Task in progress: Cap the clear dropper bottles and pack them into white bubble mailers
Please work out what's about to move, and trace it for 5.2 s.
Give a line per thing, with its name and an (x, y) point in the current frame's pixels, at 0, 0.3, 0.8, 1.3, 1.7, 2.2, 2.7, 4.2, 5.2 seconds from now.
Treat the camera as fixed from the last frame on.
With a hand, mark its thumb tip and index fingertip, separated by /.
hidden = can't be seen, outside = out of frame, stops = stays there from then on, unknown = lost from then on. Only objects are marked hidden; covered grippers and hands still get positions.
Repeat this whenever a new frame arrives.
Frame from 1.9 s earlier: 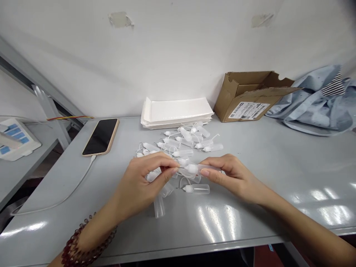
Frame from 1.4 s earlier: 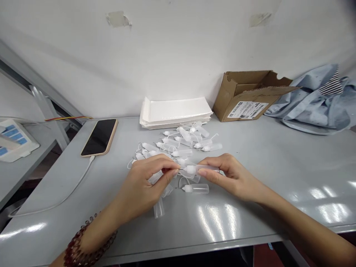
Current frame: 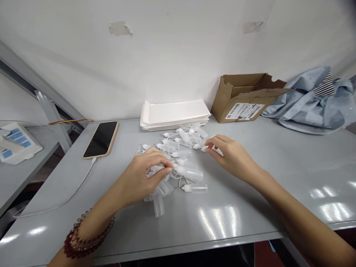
clear dropper bottle: (189, 173) (186, 183) (186, 183) (186, 183) (186, 183) (186, 183) hidden hidden hidden
clear dropper bottle: (210, 149) (209, 149) (212, 150) (205, 159) (198, 166) (195, 170) (195, 177) (194, 181) (188, 179)
left hand: (172, 167)/(175, 172) (171, 166)/(175, 168) (169, 160)/(173, 156) (182, 177)/(190, 170) (180, 170)/(183, 175) (172, 162)/(174, 165) (180, 171)/(181, 175) (180, 176)/(183, 184) (161, 156)/(162, 163)
right hand: (207, 149)/(204, 148) (214, 150)/(203, 148) (212, 153)/(204, 154) (208, 160)/(202, 159) (200, 167)/(192, 166) (193, 172)/(184, 171) (191, 178)/(187, 176) (188, 183)/(184, 184) (208, 150)/(200, 148)

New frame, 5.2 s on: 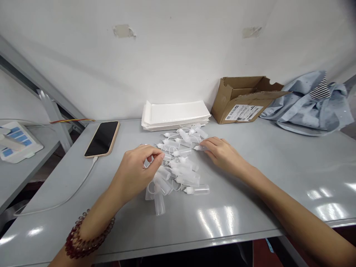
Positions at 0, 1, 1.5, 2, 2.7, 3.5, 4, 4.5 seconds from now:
clear dropper bottle: (201, 148) (204, 153) (201, 162) (199, 169) stops
left hand: (163, 155)/(163, 162) (176, 164)/(179, 161) (175, 165)/(175, 166) (176, 166)/(178, 168) (176, 166)/(178, 169) (178, 167)/(180, 169) (178, 168)/(180, 172) (179, 168)/(180, 172)
right hand: (208, 150)/(200, 148) (202, 161)/(194, 155) (197, 168)/(188, 166) (195, 175)/(187, 171) (195, 177)/(185, 172) (196, 176)/(188, 175) (197, 175)/(190, 176) (198, 175)/(190, 177)

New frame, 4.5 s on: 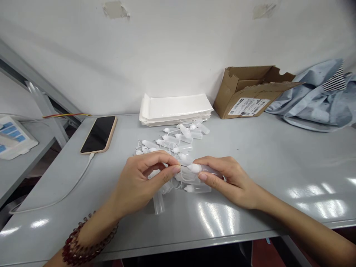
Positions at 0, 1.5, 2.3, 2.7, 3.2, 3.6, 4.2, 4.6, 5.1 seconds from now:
clear dropper bottle: (201, 170) (200, 175) (183, 182) (179, 182) stops
clear dropper bottle: (204, 128) (204, 128) (204, 128) (207, 132) (209, 127) (201, 146) (204, 144) (199, 154) (198, 156)
left hand: (179, 167)/(180, 171) (182, 173)/(183, 181) (171, 163)/(172, 168) (168, 155)/(169, 159) (168, 155)/(170, 157) (177, 160)/(189, 167) (184, 174)/(184, 188) (169, 153)/(173, 167) (172, 157)/(176, 174)
right hand: (199, 175)/(191, 176) (196, 179)/(190, 183) (209, 134)/(201, 129) (211, 138)/(210, 140) (219, 133)/(221, 137) (213, 152)/(209, 160) (215, 150)/(211, 157) (209, 154)/(204, 150) (207, 157)/(202, 153)

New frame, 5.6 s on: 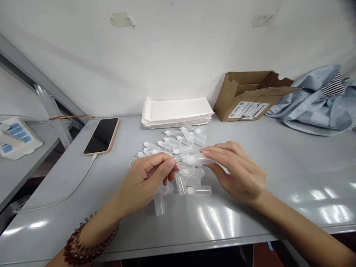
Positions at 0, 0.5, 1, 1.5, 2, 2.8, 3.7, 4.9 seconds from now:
clear dropper bottle: (199, 159) (196, 164) (194, 169) (188, 158) (193, 154) (193, 154) hidden hidden
clear dropper bottle: (198, 139) (198, 139) (198, 139) (198, 139) (198, 139) (199, 141) (205, 148) (195, 158)
left hand: (174, 160)/(176, 178) (178, 166)/(176, 183) (179, 169)/(176, 186) (167, 153)/(169, 146) (166, 151)/(165, 144) (169, 154)/(168, 147) (182, 167)/(185, 158) (174, 161)/(178, 162)
right hand: (208, 159)/(202, 156) (209, 162)/(199, 160) (206, 168)/(197, 163) (194, 163)/(190, 156) (205, 146)/(199, 149) (197, 144)/(196, 141) (211, 143)/(209, 158) (204, 153)/(199, 161)

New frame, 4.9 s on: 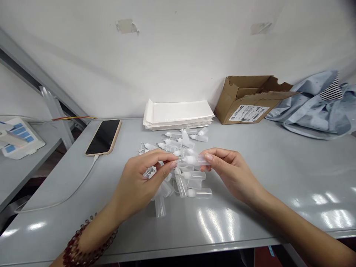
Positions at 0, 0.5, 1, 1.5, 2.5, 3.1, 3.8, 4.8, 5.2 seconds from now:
clear dropper bottle: (196, 160) (196, 160) (194, 161) (192, 163) (193, 162) (183, 153) stops
clear dropper bottle: (200, 138) (200, 138) (200, 138) (200, 138) (200, 138) (200, 138) (202, 147) (203, 153) (200, 154)
left hand: (175, 163)/(179, 164) (175, 163)/(179, 163) (174, 163)/(178, 165) (174, 167)/(180, 169) (173, 162)/(176, 165) (162, 153)/(164, 160) (171, 156)/(173, 155) (172, 158)/(172, 152) (172, 157)/(175, 155)
right hand: (205, 155)/(200, 163) (205, 156)/(200, 165) (202, 160)/(199, 162) (200, 162)/(195, 165) (201, 159)/(194, 158) (216, 140)/(199, 131) (208, 150)/(198, 141) (207, 157)/(196, 148) (205, 159)/(195, 149)

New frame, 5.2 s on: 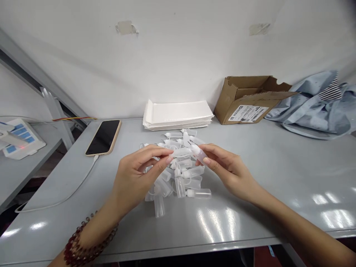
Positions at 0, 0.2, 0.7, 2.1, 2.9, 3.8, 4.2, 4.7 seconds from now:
clear dropper bottle: (199, 154) (198, 155) (194, 164) (194, 166) (175, 155) (172, 160) hidden hidden
clear dropper bottle: (197, 140) (197, 140) (197, 140) (197, 140) (195, 139) (209, 143) (200, 155) (194, 164)
left hand: (171, 157)/(174, 155) (171, 158)/(175, 157) (170, 157)/(172, 152) (177, 168)/(184, 169) (162, 159)/(163, 159) (164, 153)/(166, 149) (172, 159)/(175, 158) (172, 161)/(177, 159)
right hand: (204, 159)/(194, 149) (204, 160)/(193, 151) (200, 168)/(188, 162) (203, 170)/(189, 160) (200, 147)/(192, 141) (211, 142)/(211, 141) (205, 154)/(202, 152) (198, 166)/(193, 162)

